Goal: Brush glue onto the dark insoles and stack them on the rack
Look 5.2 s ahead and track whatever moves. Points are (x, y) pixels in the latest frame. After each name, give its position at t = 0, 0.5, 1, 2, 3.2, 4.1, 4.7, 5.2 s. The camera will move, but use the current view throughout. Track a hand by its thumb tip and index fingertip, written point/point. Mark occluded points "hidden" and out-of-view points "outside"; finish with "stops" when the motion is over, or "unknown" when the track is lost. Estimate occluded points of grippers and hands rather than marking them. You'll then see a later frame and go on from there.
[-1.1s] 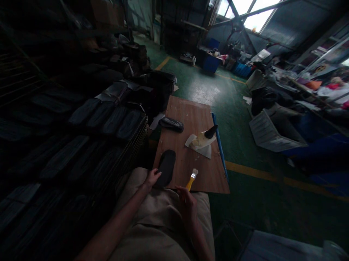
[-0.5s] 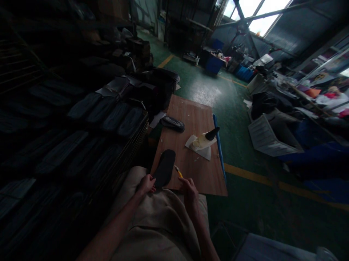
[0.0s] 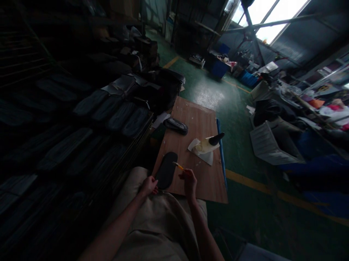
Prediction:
yellow-handled glue brush: (180, 167) (178, 159) (178, 160) (169, 175) (164, 184) (172, 184) (177, 164) (175, 164)
right hand: (184, 171)/(183, 172) (181, 165)/(178, 162) (180, 165)/(177, 163) (174, 175)/(172, 176) (171, 186)/(170, 186) (179, 185)/(177, 186) (180, 167)/(178, 166) (178, 168)/(176, 166)

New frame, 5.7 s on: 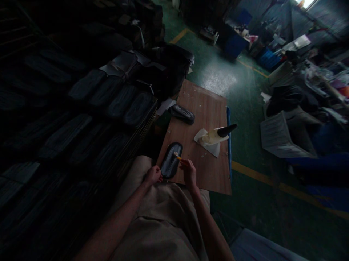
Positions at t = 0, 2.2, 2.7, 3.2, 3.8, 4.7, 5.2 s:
yellow-handled glue brush: (180, 159) hidden (185, 174) (188, 158) (186, 153) (174, 176) (184, 149)
dark insole: (171, 160) (22, 123) (33, 124) stops
left hand: (160, 171)/(161, 172) outside (9, 136)/(7, 138) (168, 169)/(163, 170) (164, 170)/(164, 172) stops

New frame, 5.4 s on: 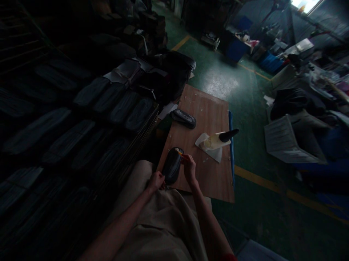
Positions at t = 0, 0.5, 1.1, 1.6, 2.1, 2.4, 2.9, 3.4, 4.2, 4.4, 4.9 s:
yellow-handled glue brush: (182, 155) (181, 158) (173, 180) (186, 158) (179, 174) (176, 186) (175, 184) (186, 173) (189, 159) (186, 157) (196, 171)
right hand: (184, 159)/(181, 157) (183, 160)/(181, 159) (180, 183)/(178, 182) (190, 162)/(187, 159) (182, 178)/(180, 177) (181, 189)/(179, 188) (182, 185)/(179, 185) (191, 175)/(188, 175) (191, 163)/(189, 161) (187, 161)/(184, 158) (202, 178)/(200, 174)

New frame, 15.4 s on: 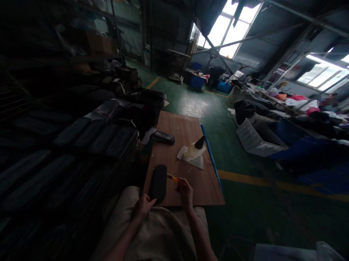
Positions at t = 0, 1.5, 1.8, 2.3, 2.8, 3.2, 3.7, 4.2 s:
yellow-handled glue brush: (174, 179) (167, 174) (166, 172) (160, 197) (164, 182) (164, 170) (166, 169) (158, 192)
right hand: (179, 181)/(178, 180) (169, 176)/(166, 176) (168, 175)/(165, 175) (163, 199)/(160, 199) (169, 179)/(168, 181) (167, 174)/(164, 174) (168, 171)/(165, 171) (161, 196)/(158, 196)

